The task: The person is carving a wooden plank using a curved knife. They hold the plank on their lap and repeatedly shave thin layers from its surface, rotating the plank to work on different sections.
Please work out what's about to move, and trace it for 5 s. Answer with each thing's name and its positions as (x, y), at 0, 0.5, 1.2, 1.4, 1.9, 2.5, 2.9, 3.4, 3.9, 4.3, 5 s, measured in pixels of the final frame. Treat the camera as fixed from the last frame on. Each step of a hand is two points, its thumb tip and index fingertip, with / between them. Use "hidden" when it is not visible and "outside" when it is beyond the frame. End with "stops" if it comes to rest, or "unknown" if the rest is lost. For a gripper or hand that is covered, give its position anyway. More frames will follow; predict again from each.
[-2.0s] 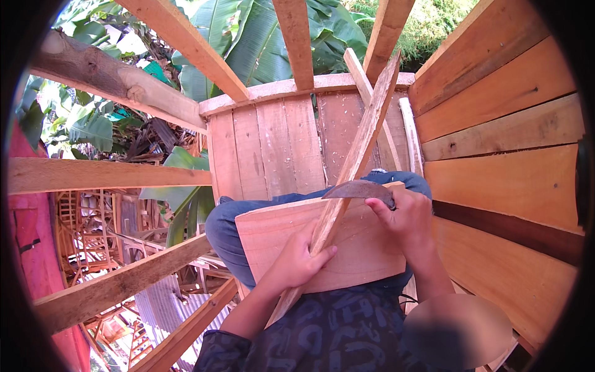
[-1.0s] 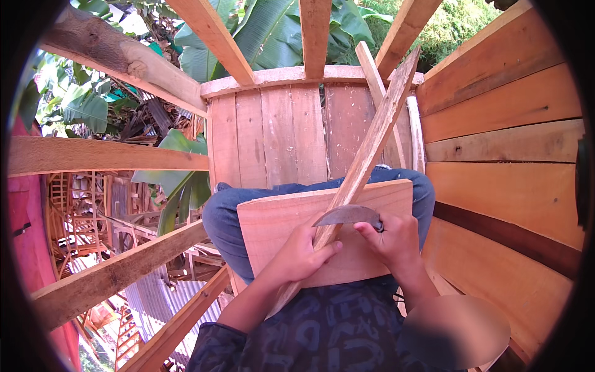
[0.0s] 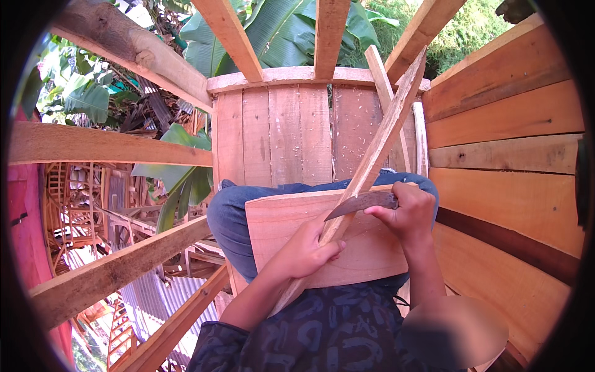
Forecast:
curved knife: (369, 200) (371, 193) (385, 205) (382, 202) (377, 187) (433, 163) (373, 190) (387, 173) (464, 134) (377, 192) (381, 177)
right hand: (360, 211)/(396, 202) (361, 203)/(399, 196) (381, 216)/(391, 217) (377, 213)/(390, 215) (369, 197)/(402, 198) (432, 172)/(433, 192) (366, 200)/(393, 201) (379, 182)/(410, 188) (462, 141)/(457, 169) (372, 206)/(398, 206) (386, 191)/(393, 204)

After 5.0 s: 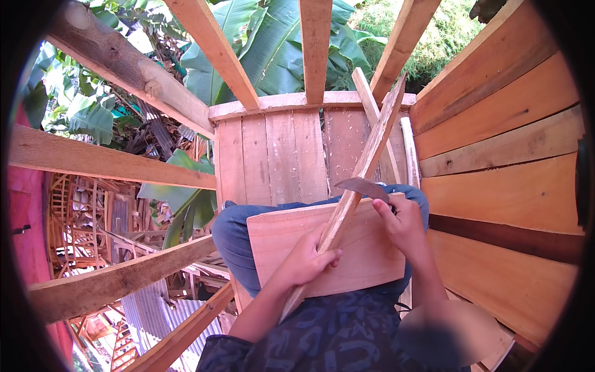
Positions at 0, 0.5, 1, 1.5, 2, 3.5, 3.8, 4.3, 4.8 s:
curved knife: (369, 189) (354, 215) (355, 218) (358, 192) (391, 162) (437, 167) (360, 190) (343, 219) (352, 206)
left hand: (339, 253)/(341, 229) (336, 257)/(339, 237) (335, 256)/(338, 236) (335, 257)/(339, 235) (336, 258)/(340, 237) (335, 260)/(335, 241) stops
right hand: (373, 200)/(383, 214) (364, 234)/(369, 237) (367, 233)/(369, 234) (369, 211)/(376, 215) (394, 180)/(404, 190) (427, 183)/(428, 202) (364, 202)/(380, 208) (357, 223)/(369, 225) (361, 210)/(372, 220)

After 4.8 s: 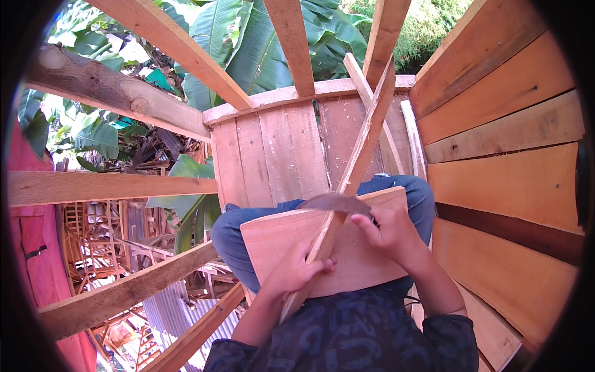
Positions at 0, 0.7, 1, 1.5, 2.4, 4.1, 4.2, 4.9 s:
long narrow wooden plank with pointed tip: (349, 184) (350, 183) (352, 183) (355, 186) (354, 184) (362, 185) (365, 186) (355, 183)
curved knife: (344, 204) (359, 187) (396, 150) (360, 184) (362, 183) (414, 142) (417, 144) (364, 183)
right hand: (353, 208)/(368, 217) (363, 199)/(375, 200) (394, 169)/(404, 187) (363, 199)/(370, 200) (364, 197)/(373, 197) (401, 170)/(404, 190) (404, 169)/(409, 189) (361, 209)/(371, 212)

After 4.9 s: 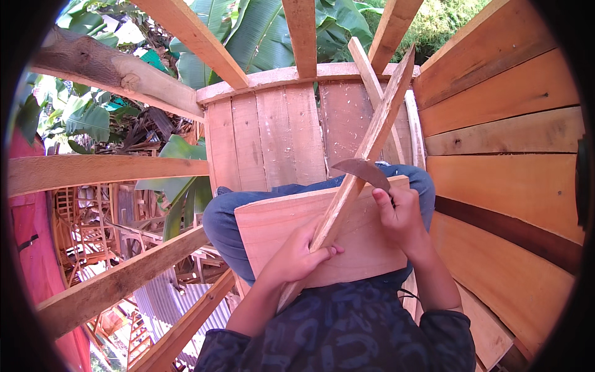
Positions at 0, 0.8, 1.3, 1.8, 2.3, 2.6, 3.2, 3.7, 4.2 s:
curved knife: (369, 172) (370, 168) (371, 167) (334, 206) (361, 201) (362, 173) (365, 164) stops
right hand: (366, 199)/(374, 203) (373, 177)/(386, 184) (372, 183)/(378, 188) (346, 216)/(357, 214) (361, 213)/(376, 217) (366, 189)/(376, 194) (368, 180)/(377, 185) (366, 177)/(384, 186) (365, 177)/(382, 183)

